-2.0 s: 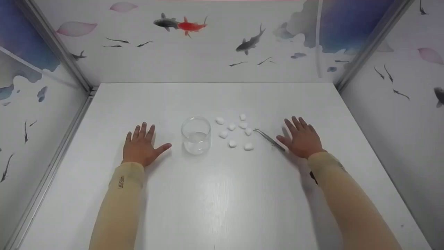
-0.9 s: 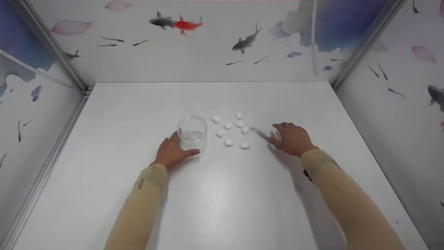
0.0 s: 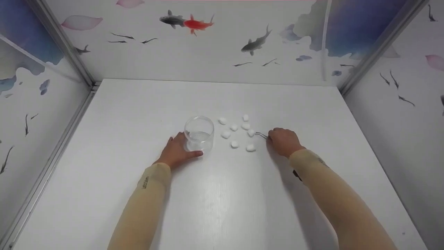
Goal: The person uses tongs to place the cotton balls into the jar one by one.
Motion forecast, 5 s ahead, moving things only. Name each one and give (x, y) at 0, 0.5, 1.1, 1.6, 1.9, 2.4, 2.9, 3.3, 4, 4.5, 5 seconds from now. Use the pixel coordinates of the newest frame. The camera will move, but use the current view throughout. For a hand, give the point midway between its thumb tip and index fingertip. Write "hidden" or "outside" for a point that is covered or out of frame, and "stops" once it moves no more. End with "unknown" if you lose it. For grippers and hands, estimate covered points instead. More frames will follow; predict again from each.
metal tweezers: (265, 136) (269, 138) (263, 145) (262, 146) (262, 147) (261, 145) (261, 144) (261, 143) (259, 140) (251, 135) (242, 128)
white cotton ball: (250, 148) (250, 148) (250, 148) (250, 148) (250, 148) (250, 147) (250, 146) (250, 145) (248, 141) (240, 135) (231, 129)
right hand: (274, 140) (275, 142) (270, 148) (270, 149) (268, 150) (269, 148) (271, 147) (270, 146) (267, 142) (259, 137) (251, 130)

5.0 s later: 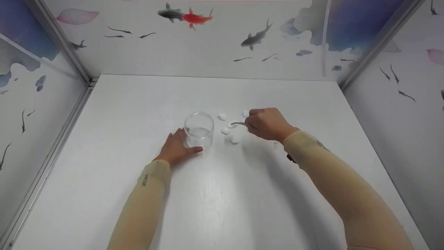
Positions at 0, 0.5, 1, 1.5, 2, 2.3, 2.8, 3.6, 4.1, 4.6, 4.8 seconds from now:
metal tweezers: (243, 124) (235, 118) (220, 120) (219, 124) (241, 122) (249, 134) (249, 139) (247, 141) (249, 139) (249, 136) (248, 135)
white cotton ball: (231, 125) (222, 118) (206, 122) (201, 127) (197, 132) stops
right hand: (252, 126) (244, 121) (229, 123) (227, 126) (247, 126) (256, 137) (256, 141) (254, 143) (258, 141) stops

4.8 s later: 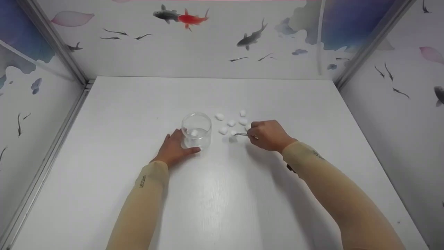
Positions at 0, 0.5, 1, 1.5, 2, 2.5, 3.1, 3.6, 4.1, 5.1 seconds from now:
metal tweezers: (246, 135) (244, 131) (240, 128) (236, 124) (230, 122) (220, 122) (218, 125) (237, 121) (256, 127) (261, 127)
white cotton ball: (233, 133) (231, 129) (226, 127) (223, 122) (216, 120) (206, 121) (203, 132) (205, 143) stops
right hand: (254, 138) (252, 133) (249, 131) (244, 126) (238, 123) (229, 124) (226, 128) (244, 124) (264, 130) (268, 131)

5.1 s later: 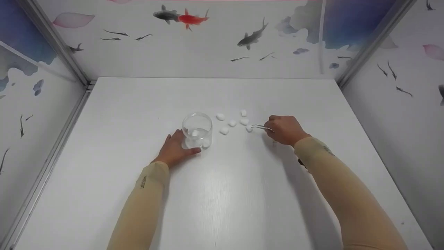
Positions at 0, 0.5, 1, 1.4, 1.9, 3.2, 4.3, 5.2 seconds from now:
metal tweezers: (262, 127) (260, 129) (259, 128) (261, 128) (254, 130) (244, 130) (231, 120) (219, 123)
white cotton ball: (249, 128) (249, 128) (249, 129) (250, 129) (243, 132) (232, 132) (218, 122) hidden
right hand: (269, 131) (267, 132) (268, 132) (268, 132) (264, 134) (253, 133) (240, 122) (227, 126)

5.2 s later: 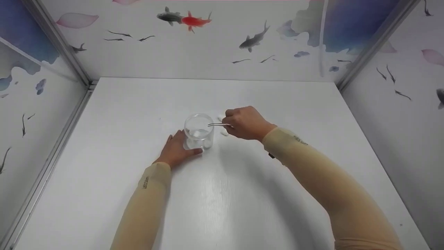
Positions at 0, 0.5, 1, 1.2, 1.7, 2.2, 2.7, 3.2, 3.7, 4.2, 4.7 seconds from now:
metal tweezers: (221, 124) (240, 123) (253, 125) (254, 125) (249, 127) (237, 132) (236, 132) (239, 131) (248, 130) (245, 130) (241, 127)
white cotton ball: (224, 132) (224, 132) (224, 132) (224, 132) (224, 132) (224, 132) (224, 132) (228, 130) (237, 129) (234, 129) (229, 127)
right hand: (229, 127) (247, 126) (260, 128) (261, 129) (256, 130) (244, 134) (244, 136) (248, 134) (257, 134) (254, 133) (251, 130)

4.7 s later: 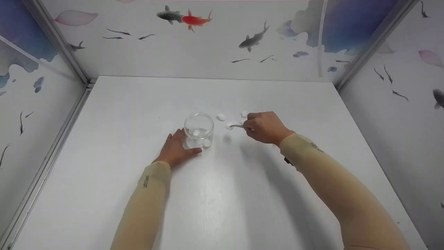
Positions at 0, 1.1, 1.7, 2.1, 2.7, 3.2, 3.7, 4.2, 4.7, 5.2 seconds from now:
metal tweezers: (241, 126) (221, 125) (237, 121) (258, 124) (258, 124) (255, 124) (255, 125) (257, 122) (258, 125) (253, 125)
white cotton ball: (229, 126) (208, 124) hidden hidden hidden hidden hidden hidden hidden hidden
right hand: (250, 129) (229, 127) (245, 124) (265, 128) (265, 127) (262, 127) (262, 128) (264, 126) (264, 128) (261, 128)

